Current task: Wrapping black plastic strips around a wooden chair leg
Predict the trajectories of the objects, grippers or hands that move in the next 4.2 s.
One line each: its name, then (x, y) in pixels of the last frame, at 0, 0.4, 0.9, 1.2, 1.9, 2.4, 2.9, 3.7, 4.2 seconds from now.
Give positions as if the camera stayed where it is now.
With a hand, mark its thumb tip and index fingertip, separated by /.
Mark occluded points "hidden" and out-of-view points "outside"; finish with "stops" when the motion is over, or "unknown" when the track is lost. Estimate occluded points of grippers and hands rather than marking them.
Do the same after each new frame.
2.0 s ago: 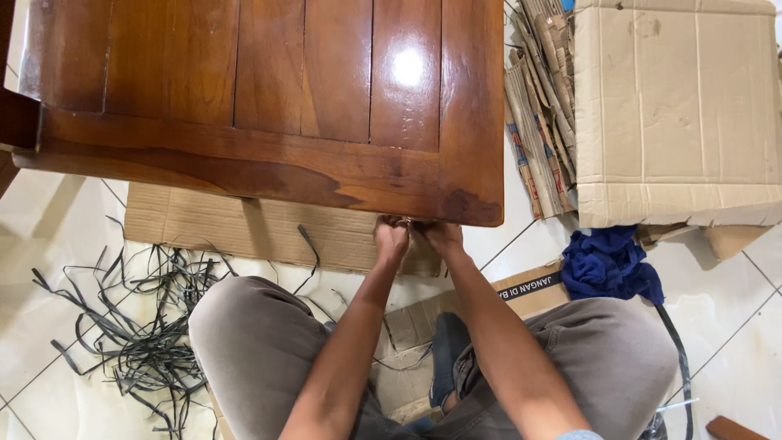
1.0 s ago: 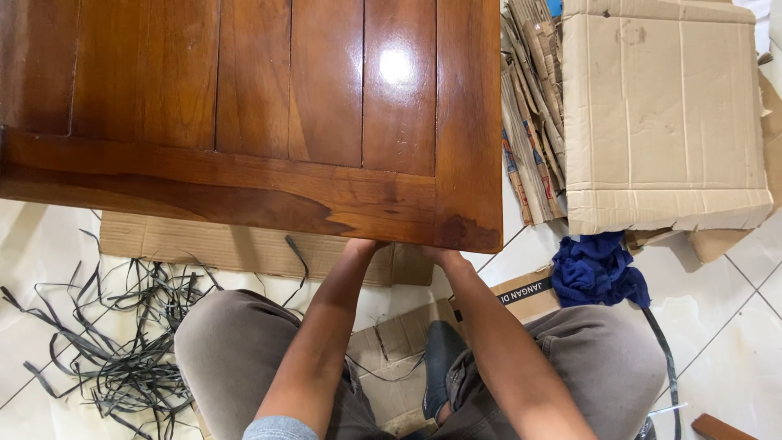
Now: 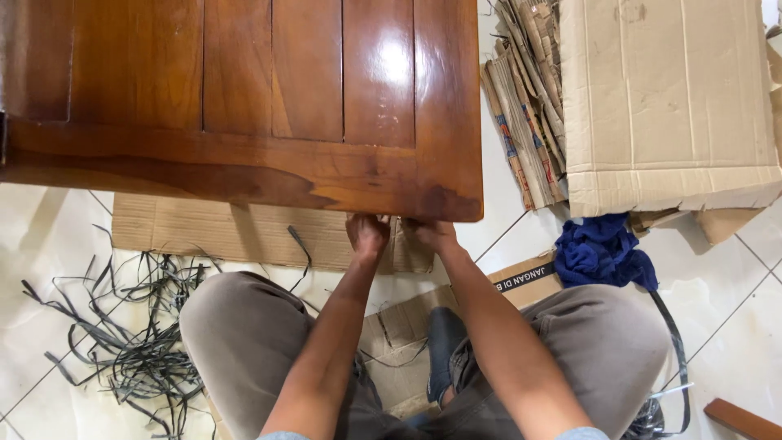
black plastic strip: (391, 221) (394, 229) (397, 246) stops
left hand: (387, 214)/(380, 215) (394, 230)/(394, 227) (399, 236)/(396, 233) (402, 237)/(399, 234) (404, 250)/(400, 247) (397, 253)/(397, 249) (390, 247)/(392, 241) (381, 235)/(391, 236) (389, 248)/(394, 238)
right hand: (405, 234)/(416, 219) (410, 226)/(413, 218) (404, 259)/(401, 254) (405, 267)/(403, 262) (398, 246)/(398, 241) (392, 253)/(388, 252) (401, 254)/(395, 251) (398, 248)/(401, 250) (401, 247)/(404, 243)

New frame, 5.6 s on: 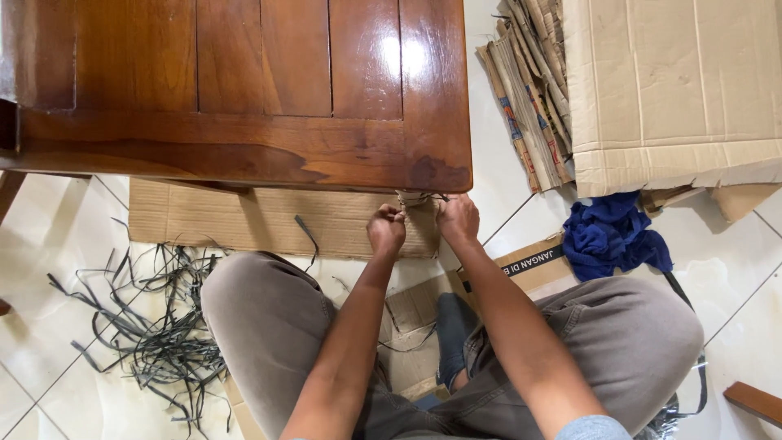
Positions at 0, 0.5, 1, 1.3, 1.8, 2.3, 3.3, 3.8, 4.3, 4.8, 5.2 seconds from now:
left hand: (396, 215)/(395, 214) (425, 219)/(423, 218) (426, 222)/(423, 220) (423, 224)/(423, 221) (420, 225)/(422, 225) (412, 213)/(414, 213) stops
right hand: (442, 203)/(445, 204) (423, 223)/(422, 225) (424, 214)/(426, 210) (426, 213)/(427, 207) (424, 213)/(423, 208) (423, 211)/(422, 207) (422, 211)/(425, 209) (423, 211)/(426, 210) (427, 213)/(430, 209) stops

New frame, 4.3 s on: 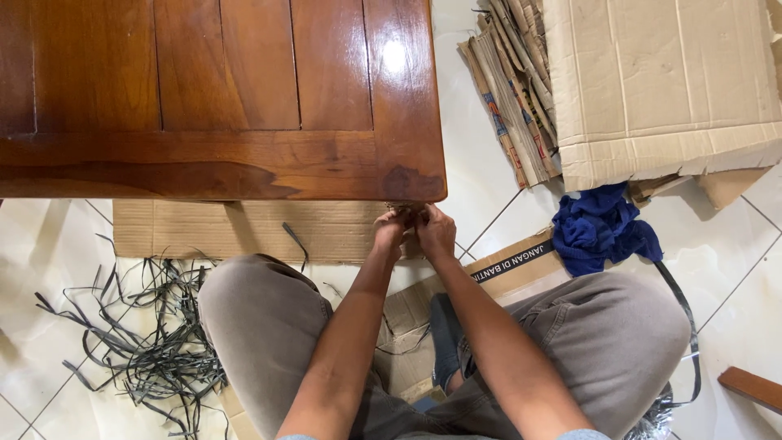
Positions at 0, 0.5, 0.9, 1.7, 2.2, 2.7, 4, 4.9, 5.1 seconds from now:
right hand: (417, 214)/(420, 210) (415, 214)/(414, 210) (416, 218)/(416, 215) (424, 213)/(425, 212) (422, 216)/(426, 217) (420, 215)/(424, 217) (419, 209)/(427, 208) (414, 230)/(412, 222) (413, 231)/(411, 223)

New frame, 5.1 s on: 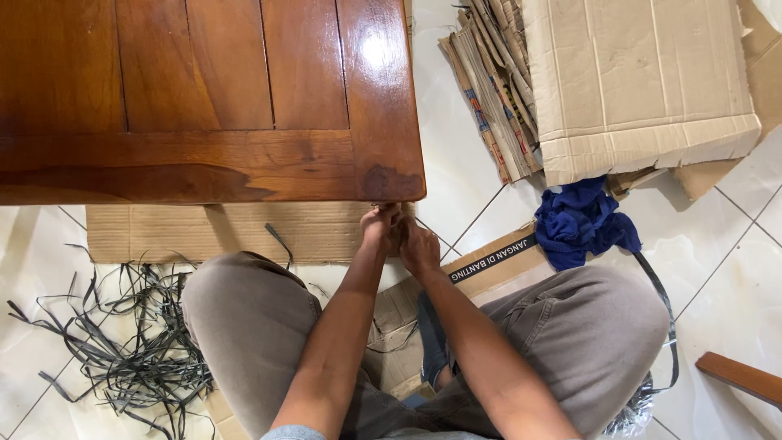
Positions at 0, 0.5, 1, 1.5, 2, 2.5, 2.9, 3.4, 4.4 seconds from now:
glossy wooden chair: (208, 100) (208, 100) (208, 100) (208, 100) (208, 100) (208, 100) (208, 100) (176, 104) (163, 75)
black plastic strip: (397, 218) (396, 220) (411, 166) stops
left hand: (392, 212)/(390, 213) (397, 206)/(393, 206) (363, 227)/(363, 229) (307, 286)/(308, 283) (282, 325)/(285, 319) (291, 311)/(293, 305) (125, 238)/(127, 239) (22, 173)/outside (81, 195)/(49, 185)
right hand: (404, 234)/(403, 226) (401, 235)/(401, 233) (366, 265)/(365, 257) outside outside outside (307, 279)/(327, 257) (353, 210)/(389, 212) (398, 112)/(426, 86)

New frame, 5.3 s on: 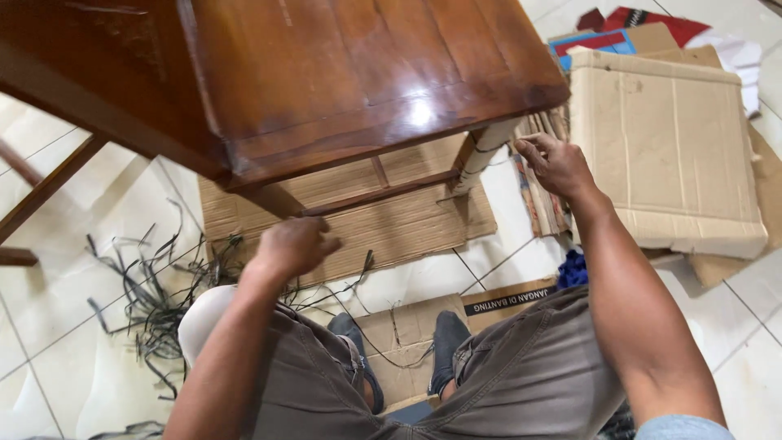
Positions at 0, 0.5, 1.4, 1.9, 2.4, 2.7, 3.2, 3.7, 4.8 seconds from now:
folded cardboard strip: hidden hidden (524, 177) (500, 202) (459, 234) (443, 221) (419, 211) (387, 202) (375, 203)
left hand: (337, 242)/(324, 239) (418, 262)/(419, 245) (408, 261)/(409, 244) (431, 255)/(440, 228) (429, 258)/(433, 231) (409, 242)/(410, 229) (399, 223)/(397, 215) (375, 216)/(373, 204) (364, 224)/(363, 191)
right hand: (522, 144)/(523, 145) (552, 206)/(552, 203) (528, 222)/(534, 226) (517, 235)/(515, 221) (522, 214)/(517, 205) (512, 198)/(520, 185) (493, 191)/(500, 183) (453, 185)/(462, 177) (418, 197)/(411, 187)

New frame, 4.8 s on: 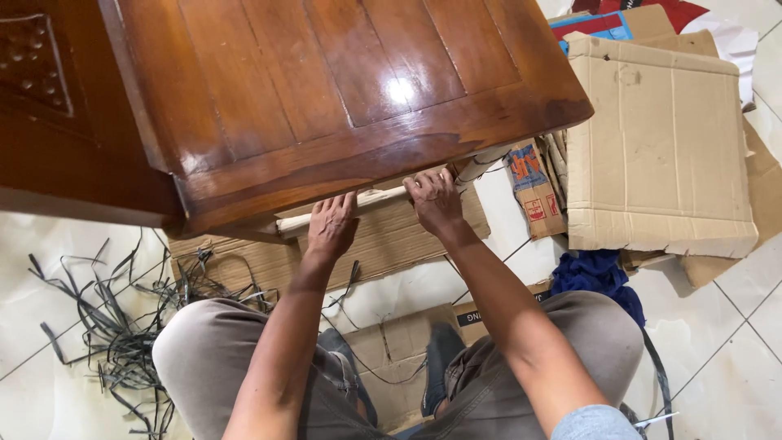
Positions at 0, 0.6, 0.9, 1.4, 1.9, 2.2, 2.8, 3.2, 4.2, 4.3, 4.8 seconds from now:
folded cardboard strip: (367, 200) (366, 207) (365, 210) (349, 196) stops
black plastic strip: hidden hidden hidden hidden hidden hidden (211, 290) (192, 279) (196, 267) (197, 271) (317, 268)
left hand: (354, 222)/(353, 187) (351, 225)/(346, 217) (356, 231)/(351, 200) (341, 265)/(344, 251) (274, 318)/(265, 305) (262, 316)/(252, 306) (236, 302)/(227, 297) (210, 282)/(201, 274) (204, 267)/(200, 267) (199, 269)/(196, 270) (323, 268)/(322, 266)
right hand: (414, 195)/(407, 184) (418, 206)/(408, 186) (414, 217)/(406, 188) (377, 242)/(369, 220) (329, 284)/(321, 272) (325, 306)/(319, 294) (327, 303)/(322, 293) (320, 298)/(318, 290) (274, 327)/(287, 336) (300, 330)/(312, 330) (306, 251)/(303, 250)

